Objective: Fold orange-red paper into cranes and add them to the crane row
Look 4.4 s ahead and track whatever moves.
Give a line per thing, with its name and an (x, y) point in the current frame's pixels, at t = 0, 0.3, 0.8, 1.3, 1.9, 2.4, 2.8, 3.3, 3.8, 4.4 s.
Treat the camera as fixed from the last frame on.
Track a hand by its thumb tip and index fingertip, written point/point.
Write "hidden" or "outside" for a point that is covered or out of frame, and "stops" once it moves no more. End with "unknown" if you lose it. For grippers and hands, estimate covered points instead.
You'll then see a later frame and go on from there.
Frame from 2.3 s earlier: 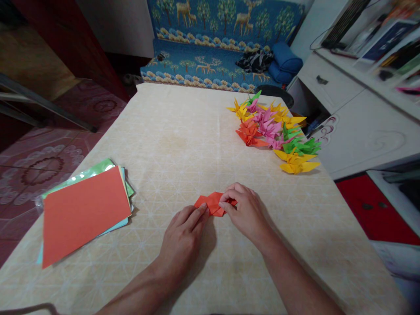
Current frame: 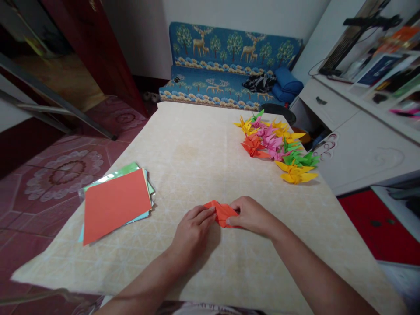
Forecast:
orange-red folded origami paper: (222, 214) (221, 194) (220, 199) (224, 209) (222, 212) (223, 201) (220, 201) (218, 203) (223, 200) (226, 197)
left hand: (209, 224)/(221, 216) (207, 198)/(203, 186) (225, 195)/(219, 202) (232, 203)/(223, 210) (222, 190)/(212, 206) (224, 191)/(223, 197) (224, 192)/(222, 196) (220, 188)/(218, 194) (225, 195)/(218, 199) (218, 192)/(224, 188)
right hand: (230, 221)/(236, 224) (222, 201)/(219, 201) (222, 197)/(225, 198) (228, 192)/(233, 205) (227, 195)/(235, 209) (225, 196)/(226, 196) (221, 199)/(227, 206) (219, 206)/(222, 208) (227, 196)/(231, 207) (242, 190)/(235, 198)

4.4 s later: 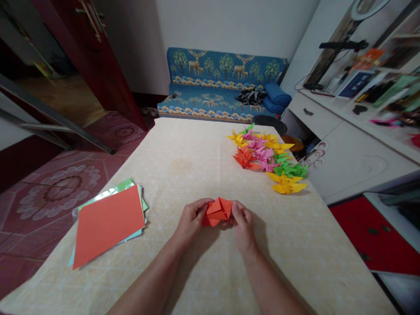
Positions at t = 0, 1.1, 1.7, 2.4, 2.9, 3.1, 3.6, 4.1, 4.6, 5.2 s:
orange-red folded origami paper: (218, 212) (219, 208) (222, 220) (222, 219) (219, 217) (213, 216) (217, 221) (214, 220) (220, 216) (224, 216)
left hand: (210, 206)/(216, 202) (211, 206)/(208, 200) (215, 213)/(215, 207) (215, 215)/(214, 201) (218, 212)/(222, 207) (212, 208)/(215, 209) (215, 215)/(220, 211) (215, 215)/(219, 211) (212, 213)/(221, 217) (215, 218)/(224, 211)
right hand: (233, 204)/(227, 212) (231, 207)/(231, 198) (236, 211)/(226, 212) (225, 217)/(222, 215) (223, 217)/(222, 212) (221, 219)/(216, 214) (226, 217)/(218, 214) (219, 220)/(212, 218) (221, 210)/(222, 217) (224, 211)/(226, 212)

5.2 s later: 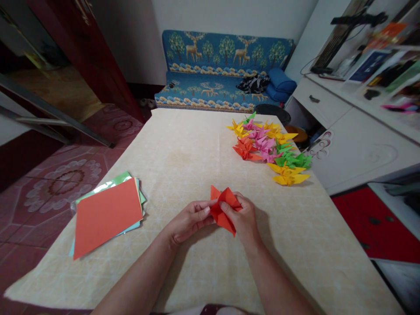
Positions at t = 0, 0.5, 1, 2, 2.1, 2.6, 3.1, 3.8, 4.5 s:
left hand: (212, 210)/(222, 203) (216, 209)/(224, 208) (215, 207)/(223, 210) (217, 209)/(222, 204) (217, 208)/(222, 205) (217, 206)/(223, 210) (218, 208)/(222, 206) (217, 201)/(223, 202) (216, 202)/(219, 198)
right hand: (223, 203)/(225, 204) (221, 206)/(222, 202) (221, 207)/(222, 203) (222, 207)/(224, 204) (222, 207)/(223, 203) (221, 207)/(223, 202) (223, 207)/(223, 205) (224, 205)/(224, 203) (224, 213)/(224, 205)

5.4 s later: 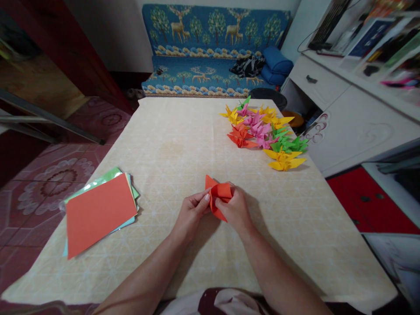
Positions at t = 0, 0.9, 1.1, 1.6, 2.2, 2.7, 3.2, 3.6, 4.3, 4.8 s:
orange-red folded origami paper: (218, 196) (217, 197) (217, 197) (217, 198) (217, 198) (219, 198) (218, 196) (222, 205) (223, 208) (221, 210)
left hand: (212, 195)/(220, 194) (215, 196)/(220, 191) (218, 199)/(221, 191) (216, 198)/(219, 191) (215, 197)/(222, 193) (216, 200)/(219, 187) (216, 198)/(219, 188) (222, 202)/(226, 199) (223, 201)/(228, 209) (223, 202)/(226, 213)
right hand: (217, 197)/(216, 193) (218, 199)/(215, 196) (215, 200)/(215, 196) (216, 203)/(213, 194) (217, 203)/(213, 193) (220, 200)/(214, 197) (220, 195)/(216, 193) (223, 194)/(219, 192) (228, 187)/(231, 200) (222, 189)/(227, 202)

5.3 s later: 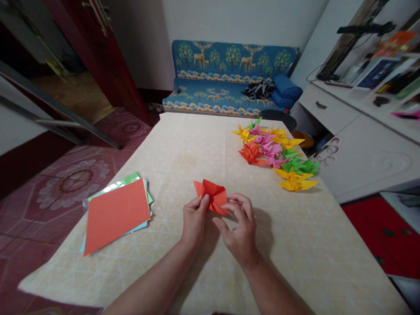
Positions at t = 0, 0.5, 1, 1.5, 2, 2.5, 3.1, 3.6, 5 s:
orange-red folded origami paper: (212, 196) (211, 193) (211, 194) (210, 194) (219, 206) (222, 207) (222, 208) (220, 208) (218, 212)
left hand: (211, 196)/(216, 200) (208, 195)/(215, 198) (206, 194)/(213, 197) (206, 193)/(212, 198) (218, 201)/(223, 205) (221, 209)/(226, 202) (225, 210)/(226, 202) (224, 208)/(225, 202) (225, 207)/(224, 207)
right hand: (219, 216)/(223, 208) (217, 207)/(217, 209) (215, 209)/(215, 213) (219, 207)/(224, 207) (230, 206)/(231, 201) (229, 209)/(229, 203) (230, 207)/(232, 207) (229, 207)/(229, 207) (229, 204)/(228, 205)

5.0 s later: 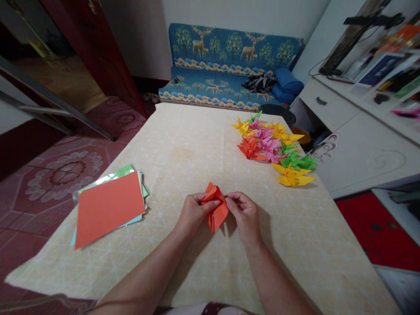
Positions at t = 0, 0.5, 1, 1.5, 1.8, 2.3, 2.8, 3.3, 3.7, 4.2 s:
left hand: (223, 202)/(222, 202) (221, 201)/(219, 203) (221, 200)/(219, 201) (218, 203)/(220, 204) (218, 202)/(219, 206) (219, 203)/(220, 205) (217, 203)/(218, 208) (217, 203)/(219, 208) (217, 205)/(221, 205) (214, 206)/(221, 204)
right hand: (227, 199)/(226, 199) (227, 201)/(225, 199) (222, 202)/(223, 200) (229, 199)/(226, 203) (224, 202)/(224, 201) (220, 207)/(221, 201) stops

